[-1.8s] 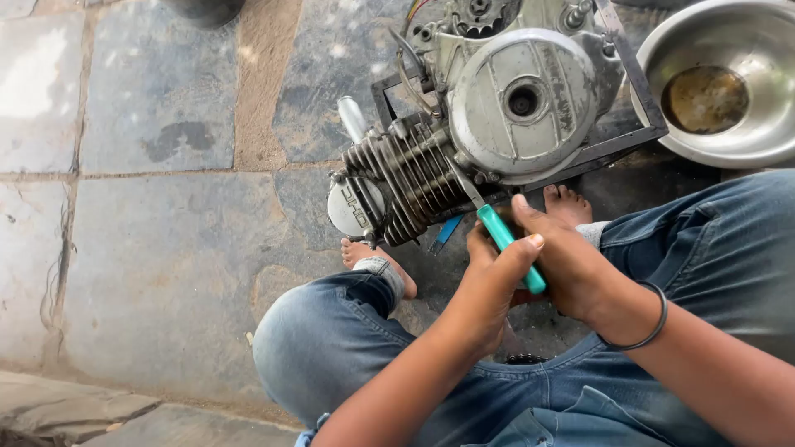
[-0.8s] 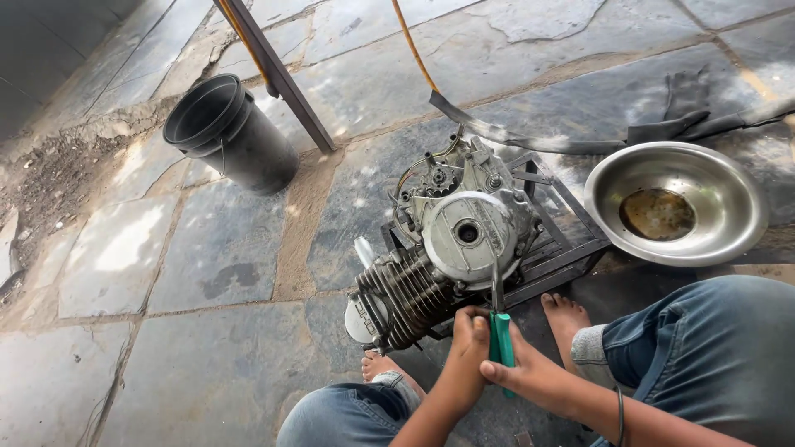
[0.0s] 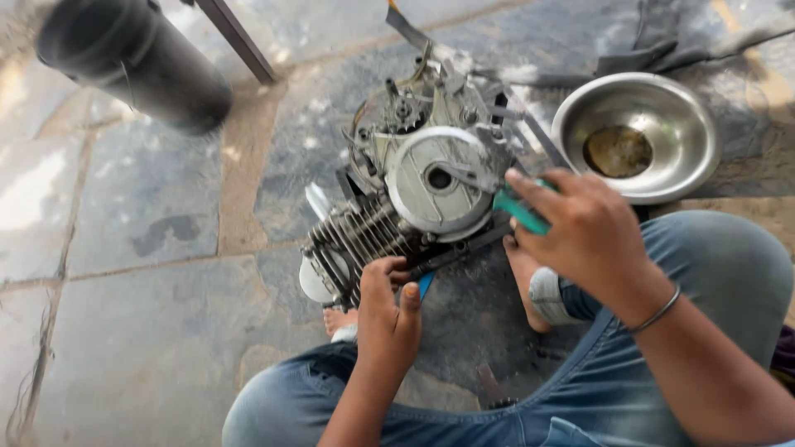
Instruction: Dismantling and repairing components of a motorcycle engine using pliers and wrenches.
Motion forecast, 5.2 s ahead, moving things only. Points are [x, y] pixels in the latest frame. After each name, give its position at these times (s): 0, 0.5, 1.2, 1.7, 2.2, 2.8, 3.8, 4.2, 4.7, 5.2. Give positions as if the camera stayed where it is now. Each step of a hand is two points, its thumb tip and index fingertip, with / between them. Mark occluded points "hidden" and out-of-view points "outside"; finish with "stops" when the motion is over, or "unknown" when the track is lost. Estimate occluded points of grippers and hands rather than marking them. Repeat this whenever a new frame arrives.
teal-handled pliers: [499, 195] [504, 191] [484, 210] [482, 217] [480, 218] [471, 225] [495, 282] [500, 275] stops
left hand: [415, 285]/[400, 259] [417, 289]/[394, 262] [446, 292]/[415, 266] [516, 293]/[506, 243] [509, 292]/[498, 248] [480, 282]/[472, 267] [503, 300]/[484, 289] [502, 295]/[483, 282] [513, 283]/[515, 278] [509, 280]/[510, 293]
right hand: [515, 230]/[511, 179] [539, 217]/[520, 177] [506, 242]/[504, 215] [543, 259]/[560, 186] [531, 196]/[506, 196] [495, 270]/[480, 273] [495, 287]/[498, 300] [502, 277]/[501, 292] [501, 269]/[499, 283] [507, 276]/[499, 285]

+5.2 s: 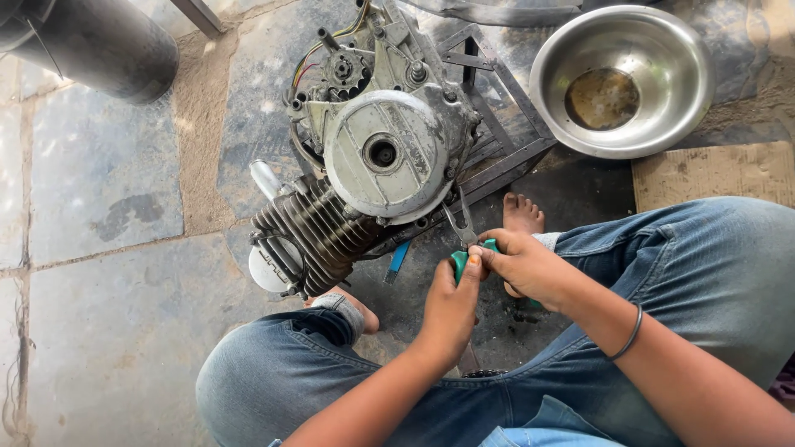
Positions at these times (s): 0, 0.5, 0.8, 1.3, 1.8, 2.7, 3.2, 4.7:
teal-handled pliers: [471, 247] [466, 247] [468, 247] [472, 259] [470, 258] [433, 335] [435, 287] [458, 296]
left hand: [474, 256]/[478, 268] [466, 259]/[477, 272] [464, 258]/[486, 254] [456, 252]/[502, 249] [477, 255]/[499, 264] [425, 337]/[420, 334] [445, 300]/[433, 276] [461, 343]/[452, 326]
right hand: [476, 250]/[470, 259] [472, 250]/[470, 245] [478, 246]/[473, 244] [511, 232]/[499, 235] [516, 227]/[495, 238] [664, 180]/[628, 201] [751, 265]/[771, 264] [650, 330]/[659, 342]

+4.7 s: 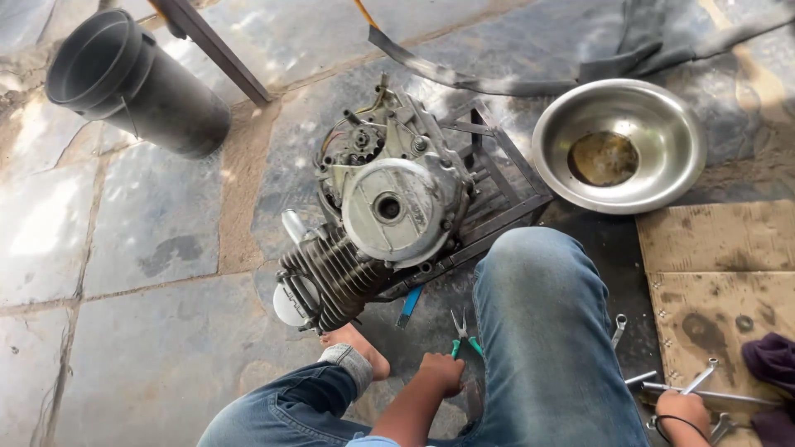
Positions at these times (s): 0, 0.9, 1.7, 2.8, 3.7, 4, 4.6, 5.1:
long silver ring wrench: [693, 386] hidden [522, 209] [539, 172] [536, 197] [540, 206] [537, 194] [529, 230]
left hand: [466, 389]/[458, 371] [466, 381]/[468, 348] [446, 373]/[446, 335] [422, 392]/[419, 355] [436, 387]/[434, 354] [435, 382]/[432, 351] [433, 375]/[429, 346] [435, 377]/[434, 345]
right hand: [674, 387]/[687, 401] [660, 120]/[679, 98] [529, 225]/[510, 197] [516, 165]/[535, 161] [490, 189]/[508, 194] [493, 194]/[511, 203] [481, 185]/[505, 192] [492, 211]/[509, 214]

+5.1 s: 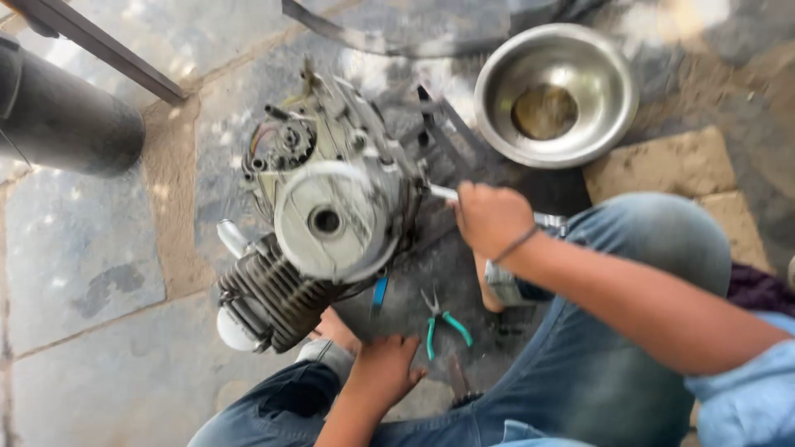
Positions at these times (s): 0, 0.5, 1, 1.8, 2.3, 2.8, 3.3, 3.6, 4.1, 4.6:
long silver ring wrench: [492, 207] [501, 200] [514, 200] [494, 186] [496, 198] [490, 152] [474, 144] [473, 128] stops
left hand: [420, 371]/[414, 338] [451, 356]/[450, 325] [437, 357]/[437, 327] [452, 367]/[467, 323] [452, 365]/[468, 322] [462, 366]/[468, 317] [452, 361]/[456, 315] [452, 367]/[457, 322] [444, 366]/[444, 325] [440, 363]/[441, 324]
right hand: [451, 193]/[469, 193] [460, 198]/[477, 195] [501, 202]/[494, 193] [483, 195]/[478, 179] [468, 204]/[475, 191] [454, 145]/[456, 138] [438, 141]/[443, 141] [420, 141]/[453, 136] [416, 138]/[441, 138] [415, 145]/[448, 140]

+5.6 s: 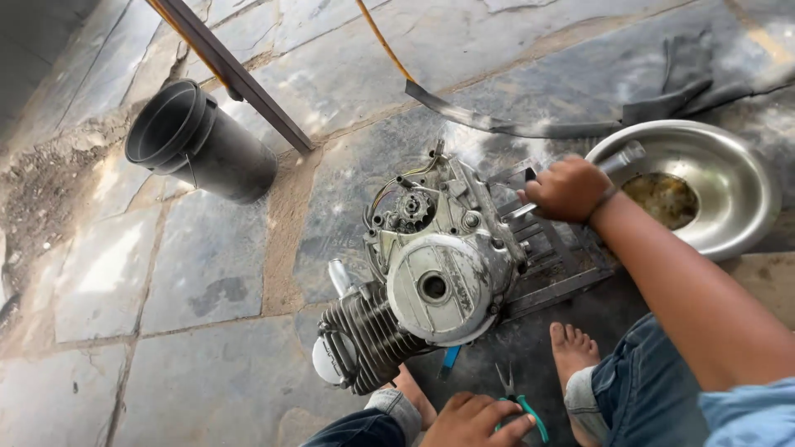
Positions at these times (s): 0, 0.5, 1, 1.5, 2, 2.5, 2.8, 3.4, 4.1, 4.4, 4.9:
long silver ring wrench: [571, 185] [546, 131] [561, 136] [626, 246] [608, 250] [586, 231] [588, 227] [575, 157] [620, 197] [605, 184] [594, 224]
right hand: [523, 190]/[550, 192] [502, 131]/[520, 134] [516, 137]/[532, 138] [591, 238]/[577, 217] [563, 242]/[546, 216] [552, 229]/[530, 212] [534, 222]/[533, 208] [551, 176]/[549, 175] [552, 172]/[570, 188] [531, 203]/[556, 206] [527, 206]/[538, 210]

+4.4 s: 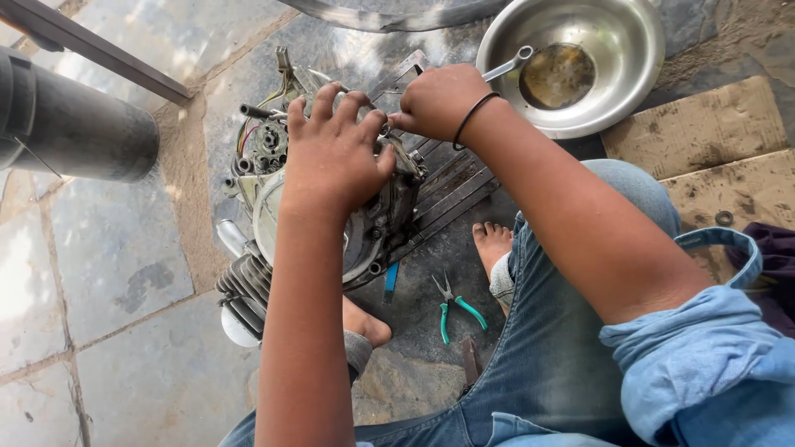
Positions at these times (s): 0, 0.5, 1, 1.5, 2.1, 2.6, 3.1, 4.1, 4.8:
long silver ring wrench: [460, 87] [461, 132] [458, 138] [469, 135] [462, 139] [468, 149] [473, 147] [479, 167] [461, 149]
left hand: [387, 149]/[375, 114] [379, 130]/[375, 98] [387, 132]/[371, 117] [386, 132]/[366, 122] [372, 151]/[338, 137] [389, 146]/[353, 121] [503, 173]/[490, 133] [505, 191]/[486, 165] [495, 212]/[486, 168]
right hand: [393, 124]/[422, 122] [393, 129]/[409, 131] [414, 162]/[421, 133] [465, 132]/[464, 127] [473, 121]/[447, 133] [467, 158]/[447, 133] [512, 102]/[480, 94] [500, 119]/[485, 108] [451, 134]/[453, 134]

